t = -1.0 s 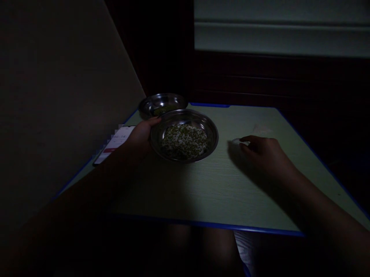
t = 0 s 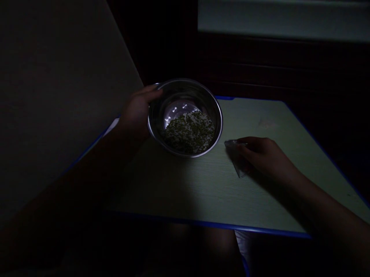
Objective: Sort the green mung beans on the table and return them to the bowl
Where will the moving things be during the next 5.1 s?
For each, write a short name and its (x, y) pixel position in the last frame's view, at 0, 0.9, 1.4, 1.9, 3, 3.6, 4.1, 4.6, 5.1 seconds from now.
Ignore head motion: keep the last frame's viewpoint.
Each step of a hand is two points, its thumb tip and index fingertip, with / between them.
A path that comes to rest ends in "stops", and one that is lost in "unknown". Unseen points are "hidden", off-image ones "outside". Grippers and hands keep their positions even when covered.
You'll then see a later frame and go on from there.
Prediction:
steel bowl of mixed beans and rice: (187, 123) (185, 113) (185, 112) hidden (183, 109) (183, 108) stops
clear plastic triangle ruler: (236, 155) (234, 156) (233, 156) (232, 155) (233, 155) (264, 129) (261, 128) (232, 138) (229, 145)
right hand: (237, 146)/(232, 146) (234, 147)/(230, 147) (233, 147)/(229, 146) (234, 147)/(229, 146) (235, 145)/(231, 145) (268, 128)/(269, 122) (261, 126)/(263, 123) (236, 135)/(234, 129) (231, 138)/(228, 133)

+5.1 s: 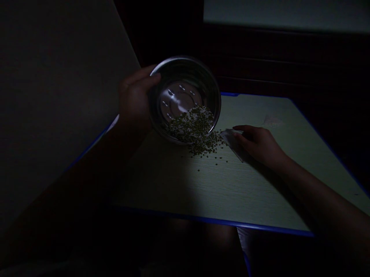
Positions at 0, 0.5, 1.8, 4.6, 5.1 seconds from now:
steel bowl of mixed beans and rice: (185, 100) (184, 99) (182, 97) (231, 99) (231, 99)
clear plastic triangle ruler: (232, 142) (232, 142) (233, 142) (239, 133) (238, 132)
right hand: (234, 134)/(231, 129) (234, 135)/(231, 130) (234, 134)/(231, 130) (244, 133)/(240, 124) (247, 136)/(241, 124)

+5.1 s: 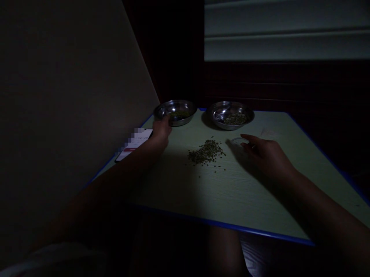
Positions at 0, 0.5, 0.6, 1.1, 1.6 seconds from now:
steel bowl of green mung beans: (175, 112) (178, 120) (179, 121) (177, 122) hidden
clear plastic triangle ruler: (237, 143) (238, 140) (236, 142) (230, 152) (231, 152)
left hand: (170, 113)/(168, 120) (170, 129)/(168, 128) (168, 137)/(168, 136) (164, 137)/(166, 136) unknown
right hand: (244, 147)/(240, 136) (246, 145)/(242, 143) (245, 147)/(240, 144) (242, 158)/(233, 150) (245, 160)/(233, 151)

